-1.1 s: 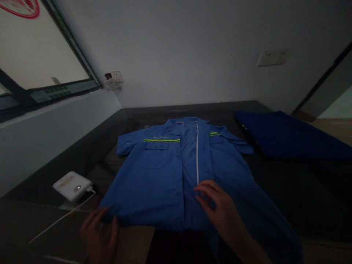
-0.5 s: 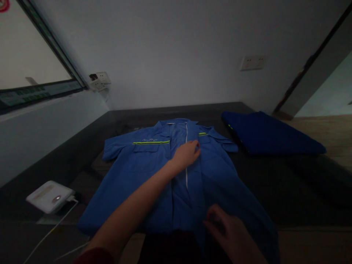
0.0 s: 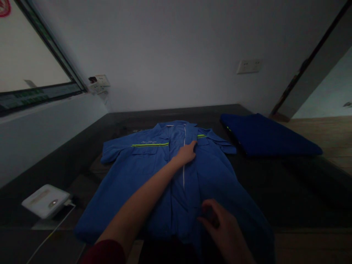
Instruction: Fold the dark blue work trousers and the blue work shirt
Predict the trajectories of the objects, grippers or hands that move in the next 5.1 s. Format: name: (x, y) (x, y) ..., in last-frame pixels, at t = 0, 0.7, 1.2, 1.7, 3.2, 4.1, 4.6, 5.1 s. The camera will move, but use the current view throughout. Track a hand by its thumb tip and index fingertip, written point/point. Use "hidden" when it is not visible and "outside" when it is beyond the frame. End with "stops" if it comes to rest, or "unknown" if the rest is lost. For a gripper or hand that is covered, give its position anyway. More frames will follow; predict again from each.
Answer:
blue work shirt with neon stripe: (177, 175) (172, 175) (171, 175) (169, 174) (171, 169) (169, 170) (168, 167) (170, 161)
left hand: (193, 153)/(197, 143) (173, 148)/(178, 146) (172, 155)/(175, 149) (168, 157)/(171, 154) (170, 140)/(173, 139) (173, 139)/(173, 139) (199, 127)/(200, 124) (202, 128)/(201, 126)
right hand: (202, 220)/(199, 211) (164, 237)/(155, 232) (161, 263)/(152, 218) outside/(154, 228) unknown

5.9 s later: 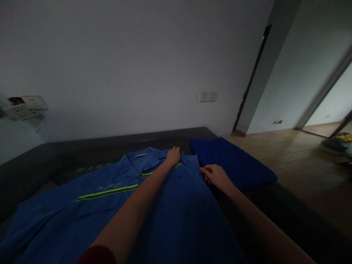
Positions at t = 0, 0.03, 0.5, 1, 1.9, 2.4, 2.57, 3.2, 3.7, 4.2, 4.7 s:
blue work shirt with neon stripe: (136, 210) (136, 209) (142, 214) (140, 217) (143, 207) (139, 210) (139, 210) (140, 214) stops
left hand: (179, 152)/(179, 151) (180, 152)/(179, 150) (143, 156)/(146, 148) (88, 175)/(85, 173) (99, 164)/(99, 162) (135, 172)/(139, 169) (137, 174)/(139, 172) (138, 176)/(138, 173) (140, 172)/(139, 171) stops
right hand: (200, 168)/(201, 175) (200, 165)/(200, 169) (189, 157)/(189, 155) (196, 146)/(196, 144) (196, 145)/(197, 144) (144, 169)/(142, 166) (141, 173)/(141, 173) (150, 173)/(147, 166) (147, 171)/(146, 167) (144, 173)/(142, 168) (144, 171)/(141, 168)

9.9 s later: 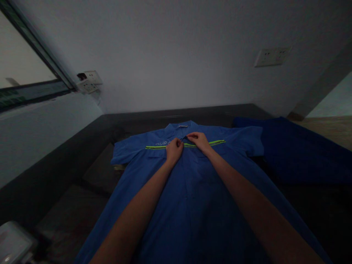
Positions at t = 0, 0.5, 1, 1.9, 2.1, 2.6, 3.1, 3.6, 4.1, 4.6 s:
left hand: (182, 142)/(182, 144) (182, 143)/(183, 143) (180, 148)/(181, 143) (179, 154)/(181, 147) (178, 157)/(184, 154) (183, 165)/(183, 164) (184, 166)/(183, 166) (186, 165)/(185, 164) stops
right hand: (188, 138)/(186, 138) (188, 142)/(187, 142) (195, 151)/(194, 145) (195, 157)/(192, 154) (184, 165)/(186, 159) (190, 169)/(190, 161) (195, 164)/(193, 161) (191, 159)/(187, 158) (190, 160)/(187, 159) (189, 160)/(187, 161)

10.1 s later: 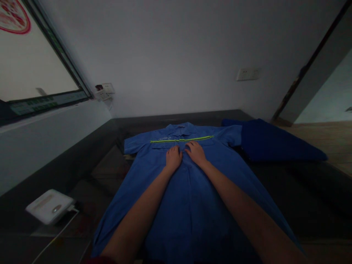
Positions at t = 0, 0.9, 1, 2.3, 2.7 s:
left hand: (181, 152)/(179, 148) (181, 161)/(182, 161) (182, 170)/(183, 168) (185, 170)/(185, 170) (184, 174)/(184, 173)
right hand: (185, 150)/(185, 146) (188, 162)/(186, 159) (189, 171)/(190, 167) (192, 171)/(188, 168) (189, 171)/(188, 169)

